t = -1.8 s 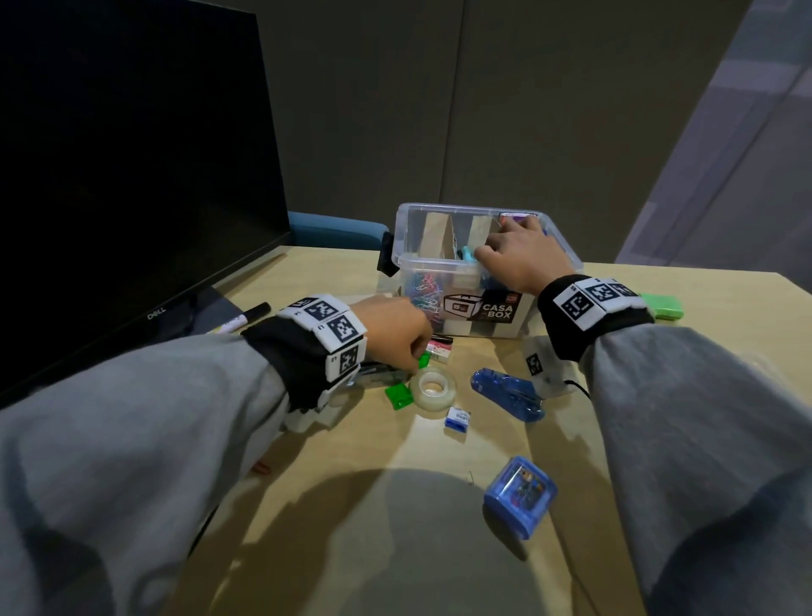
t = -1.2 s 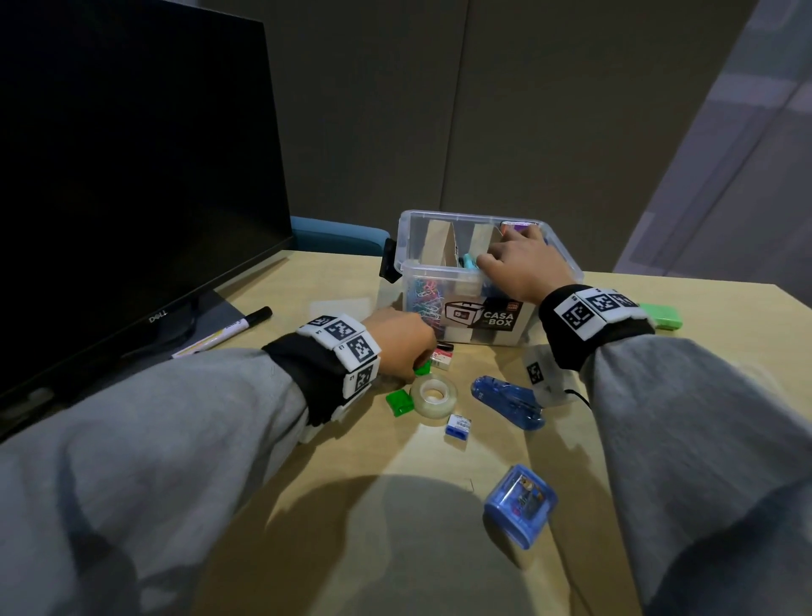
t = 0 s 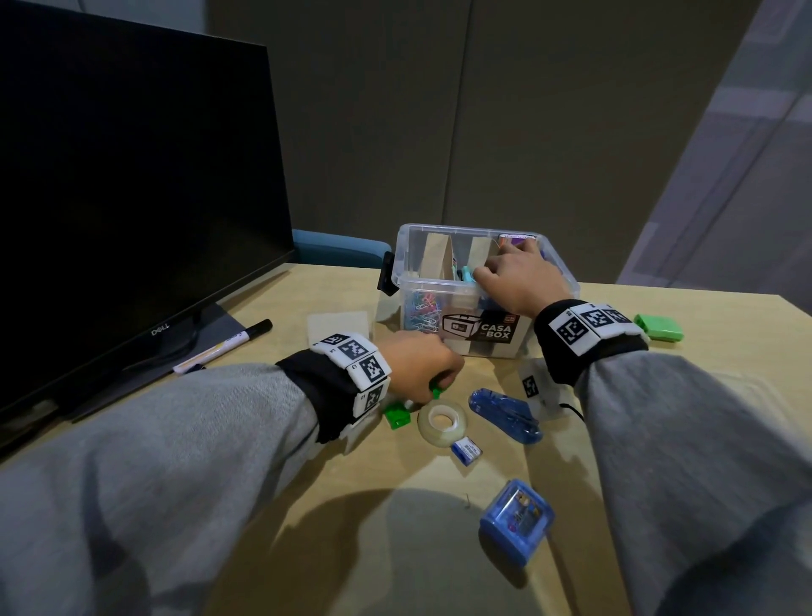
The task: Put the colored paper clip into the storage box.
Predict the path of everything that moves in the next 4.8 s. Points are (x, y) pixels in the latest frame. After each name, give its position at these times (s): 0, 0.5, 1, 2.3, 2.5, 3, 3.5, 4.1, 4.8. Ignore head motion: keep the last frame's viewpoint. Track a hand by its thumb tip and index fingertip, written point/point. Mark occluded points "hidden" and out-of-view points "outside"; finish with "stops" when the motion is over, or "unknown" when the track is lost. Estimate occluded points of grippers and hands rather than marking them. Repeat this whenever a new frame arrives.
yellow paper clip: hidden hidden (417, 384) hidden hidden hidden (426, 264) hidden hidden
small green pencil sharpener: (435, 389) (465, 393) stops
left hand: (433, 391)/(441, 385) (465, 367)/(472, 355) (406, 355)/(415, 356) (427, 391)/(412, 375) (424, 388)/(418, 374) (429, 393)/(427, 372) (439, 247)/(440, 246) (445, 340)/(444, 342) (431, 379)/(441, 361)

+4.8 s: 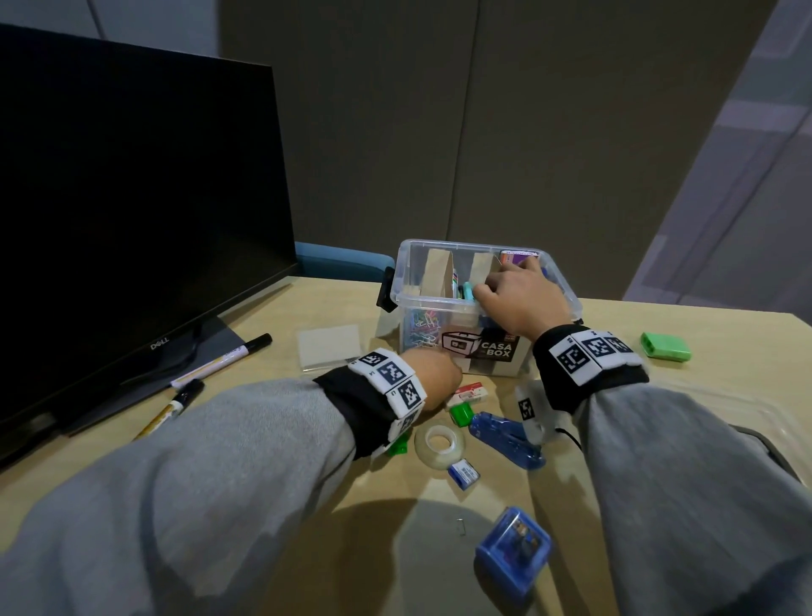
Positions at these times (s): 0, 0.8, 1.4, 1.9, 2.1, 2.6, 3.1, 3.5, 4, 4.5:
translucent blue stapler: (506, 439) (506, 439) (506, 439) (506, 439) (506, 439) (509, 449) (514, 394) (518, 256) (484, 280) (485, 304)
left hand: (430, 398)/(440, 378) (454, 286)/(456, 284) (434, 279)/(436, 268) (438, 293)/(428, 308) (437, 290)/(425, 308) (441, 286)/(432, 299) (435, 280)/(429, 315) (430, 284)/(424, 312) (433, 287)/(427, 318) (433, 288)/(426, 319)
right hand: (479, 282)/(488, 305) (479, 283)/(487, 305) (480, 283)/(489, 303) (483, 281)/(491, 303) (532, 298)/(525, 281) (516, 455)/(522, 421) (524, 413)/(526, 392) (521, 245)/(522, 259) (469, 281)/(478, 266) (475, 292)/(470, 279)

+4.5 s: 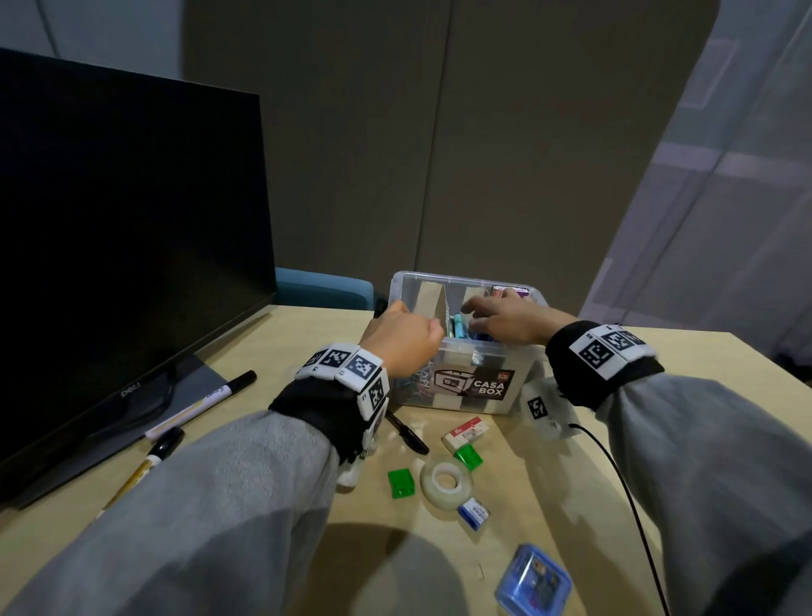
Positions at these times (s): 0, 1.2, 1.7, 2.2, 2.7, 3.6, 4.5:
right hand: (469, 323)/(461, 309) (509, 336)/(510, 331) (501, 328)/(502, 323) (508, 332)/(499, 324) (506, 319)/(509, 296) (522, 311)/(520, 308) (514, 325)/(518, 318)

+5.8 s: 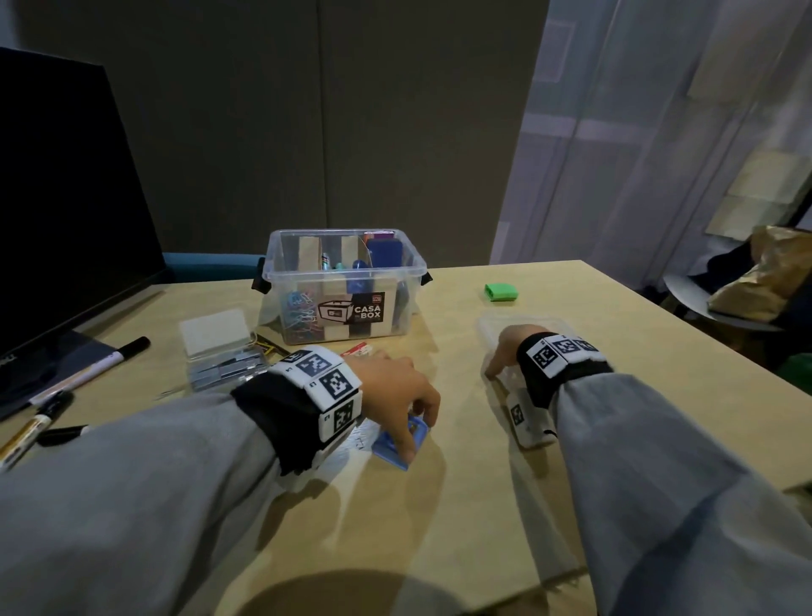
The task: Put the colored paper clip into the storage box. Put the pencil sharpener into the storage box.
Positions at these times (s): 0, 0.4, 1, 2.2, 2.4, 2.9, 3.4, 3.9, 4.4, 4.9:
large light green pencil sharpener: (500, 292) (500, 292) (500, 292) (500, 292) (500, 292) (500, 292) (500, 292) (490, 303) (481, 313) (459, 275)
blue pencil sharpener: (401, 439) (376, 419) (372, 409) hidden hidden (376, 382) stops
clear plastic box lid: (530, 338) (483, 344) (508, 278) (543, 324) (541, 331) (503, 327) (503, 327) hidden hidden hidden
left hand: (415, 459)/(431, 424) (395, 433)/(405, 403) (385, 421)/(396, 394) (503, 380)/(530, 362) (486, 376)/(510, 367) (415, 366)/(427, 360) (416, 353)/(422, 347) (412, 355)/(415, 354) (433, 327)/(429, 333) (375, 236)/(382, 224)
right hand: (490, 374)/(508, 360) (464, 376)/(478, 366) (495, 298)/(515, 300) (534, 347)/(550, 339) (536, 357)/(552, 351) (509, 300)/(517, 299) (490, 285)/(496, 271) (476, 303)/(481, 290) (470, 311)/(474, 306) (449, 225)/(452, 242)

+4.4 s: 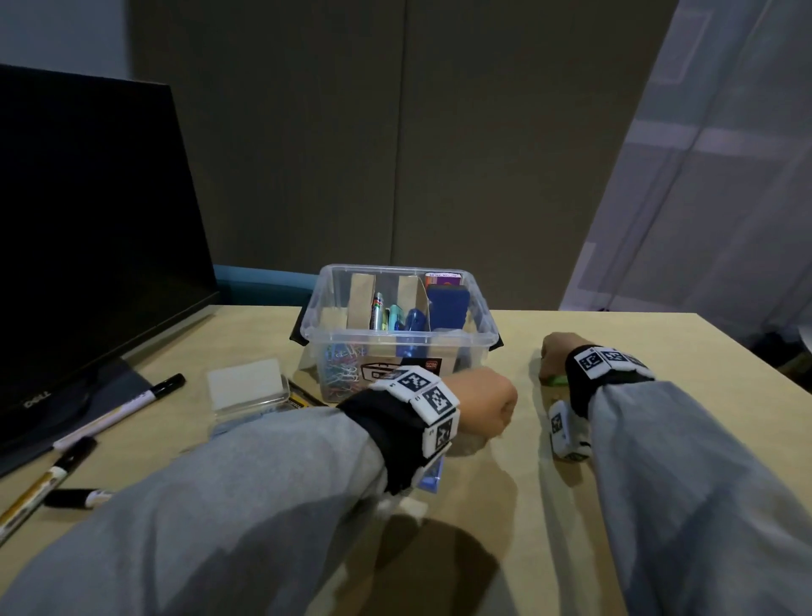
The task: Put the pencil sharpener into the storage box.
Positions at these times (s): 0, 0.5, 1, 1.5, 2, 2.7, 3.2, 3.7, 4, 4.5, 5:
large light green pencil sharpener: (560, 378) (538, 337) (508, 277) (442, 273) (465, 303) (478, 298) (455, 297) (448, 316) (450, 328) stops
left hand: (499, 414)/(493, 420) (438, 297)/(448, 283) (380, 293)/(379, 297) (451, 293)/(438, 258) (421, 319)/(432, 309) (445, 317)/(444, 321) (445, 312)/(438, 320) (408, 298)/(414, 308) (394, 314)/(399, 321) (372, 329)/(384, 316) (231, 333)/(244, 325)
right hand: (546, 376)/(552, 370) (532, 278)/(533, 298) (503, 252)/(485, 269) (449, 245)/(422, 267) (458, 291)/(467, 286) (476, 280)/(479, 278) (449, 285)/(457, 280) (441, 298)/(446, 302) (452, 319)/(450, 318) (446, 313)/(448, 313) (308, 321)/(306, 314)

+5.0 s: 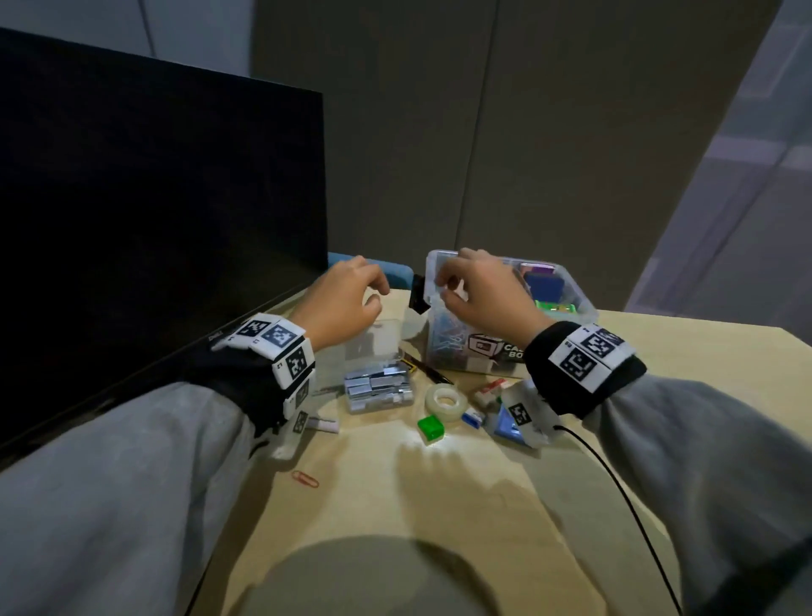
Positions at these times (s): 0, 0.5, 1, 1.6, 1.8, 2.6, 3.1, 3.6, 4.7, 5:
clear plastic case of staples: (378, 386) (378, 386) (370, 391) (380, 385) (380, 385) (380, 385) (380, 385) (380, 385) (336, 379) (323, 374)
red paper clip: (304, 479) (304, 479) (304, 479) (304, 479) (298, 476) (417, 334) (475, 264) hidden hidden hidden
left hand: (380, 292)/(388, 288) (299, 359)/(305, 354) (330, 392)/(321, 381) (309, 374)/(305, 382) (303, 354)/(310, 357) (373, 299)/(378, 296) (458, 282)/(458, 283) (369, 328)/(367, 305) (322, 410)/(321, 375) (311, 403)/(310, 370)
right hand: (442, 288)/(438, 283) (380, 400)/(382, 389) (385, 407)/(387, 396) (311, 473)/(348, 460) (299, 490)/(329, 470) (383, 390)/(386, 387) (481, 257)/(481, 256) (456, 310)/(452, 305) (428, 313)/(426, 290) (381, 355)/(373, 343)

